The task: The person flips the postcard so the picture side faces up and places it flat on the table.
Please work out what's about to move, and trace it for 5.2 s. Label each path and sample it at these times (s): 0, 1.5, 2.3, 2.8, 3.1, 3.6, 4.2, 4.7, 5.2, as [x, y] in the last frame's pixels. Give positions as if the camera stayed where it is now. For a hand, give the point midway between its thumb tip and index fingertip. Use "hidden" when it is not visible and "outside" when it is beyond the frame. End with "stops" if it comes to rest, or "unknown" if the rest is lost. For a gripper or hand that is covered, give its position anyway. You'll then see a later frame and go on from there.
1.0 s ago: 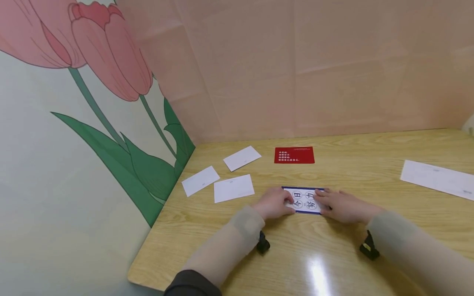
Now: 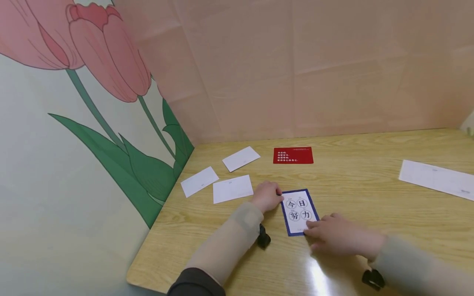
white postcard with blue border: [300, 212] [338, 177] [342, 160] [342, 156] stops
teal postcard with white back: [233, 189] [233, 188] [258, 195] [283, 203] [293, 206] [300, 210] stops
left hand: [292, 197] [241, 192] [264, 203] [290, 212] [300, 217] [307, 221] [305, 219] [305, 217] [294, 208]
right hand: [315, 242] [345, 201] [348, 177] [348, 172] [348, 171] [346, 169] [331, 188] [323, 205] [323, 206]

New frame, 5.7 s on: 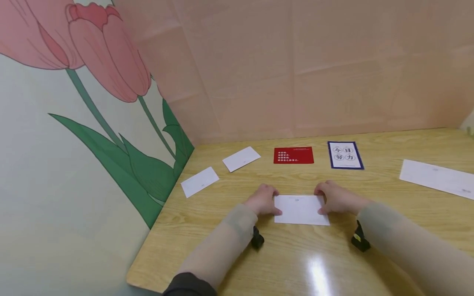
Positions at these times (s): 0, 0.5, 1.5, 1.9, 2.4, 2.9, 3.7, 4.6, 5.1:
teal postcard with white back: [301, 210] [302, 210] [302, 209] [301, 209] [301, 209] [301, 208] [302, 206] [304, 192] [306, 186]
left hand: [289, 204] [290, 204] [290, 204] [290, 203] [290, 203] [290, 202] [289, 195] [290, 181] [292, 186]
right hand: [324, 206] [325, 206] [325, 205] [325, 205] [325, 205] [325, 205] [326, 199] [331, 185] [334, 181]

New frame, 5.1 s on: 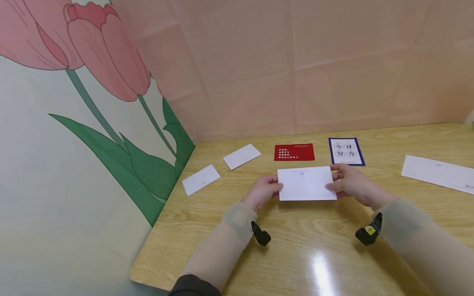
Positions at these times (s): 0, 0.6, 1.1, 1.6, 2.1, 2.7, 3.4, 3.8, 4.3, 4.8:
teal postcard with white back: [306, 183] [306, 181] [307, 181] [306, 181] [306, 181] [304, 180] [303, 184] [304, 189] [304, 193] [304, 195]
right hand: [335, 178] [334, 182] [337, 184] [336, 184] [340, 180] [338, 175] [335, 178] [332, 183] [331, 188] [331, 191]

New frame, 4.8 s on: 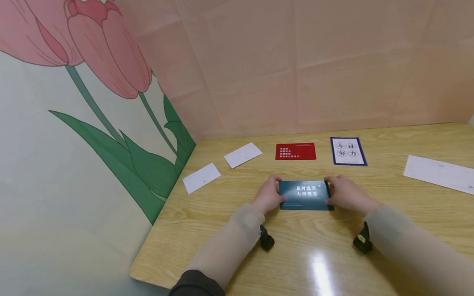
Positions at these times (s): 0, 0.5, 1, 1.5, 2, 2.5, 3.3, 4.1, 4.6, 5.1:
teal postcard with white back: [305, 195] [306, 197] [306, 197] [309, 195] [310, 192] [306, 179] [303, 172] [302, 170] stops
blue postcard with white back: [243, 155] [243, 155] [243, 155] [243, 155] [243, 155] [243, 155] [243, 155] [244, 155] [247, 162] [252, 175]
left hand: [293, 188] [293, 190] [293, 191] [295, 189] [281, 187] [272, 182] [250, 166] [251, 170] [253, 180] [253, 193]
right hand: [333, 191] [332, 194] [309, 212] [313, 213] [313, 210] [309, 193] [305, 185] unknown

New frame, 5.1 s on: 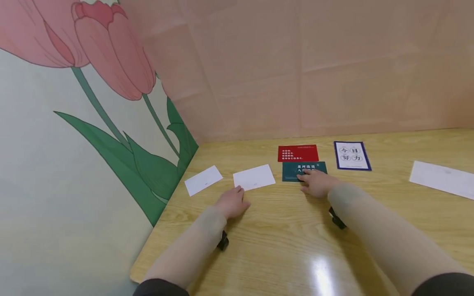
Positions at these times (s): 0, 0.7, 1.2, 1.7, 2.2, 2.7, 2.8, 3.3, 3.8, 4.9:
blue postcard with white back: [254, 178] [266, 202] [292, 209] [306, 209] [316, 212] [315, 218] stops
left hand: [255, 196] [262, 223] [286, 229] [301, 231] [311, 236] [305, 223] [304, 218] [301, 213] [299, 213] [301, 207]
right hand: [307, 184] [307, 182] [308, 176] [323, 193] [338, 208] [337, 214] stops

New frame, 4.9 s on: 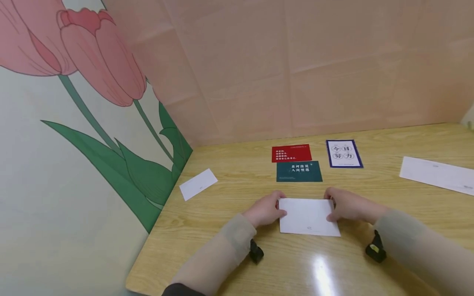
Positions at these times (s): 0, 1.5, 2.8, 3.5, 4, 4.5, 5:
blue postcard with white back: [308, 216] [305, 190] [305, 183] stops
left hand: [295, 206] [289, 185] [289, 184] [288, 178] [292, 182] stops
right hand: [333, 212] [333, 186] [336, 182] [339, 185] [337, 185] [339, 184] [337, 177]

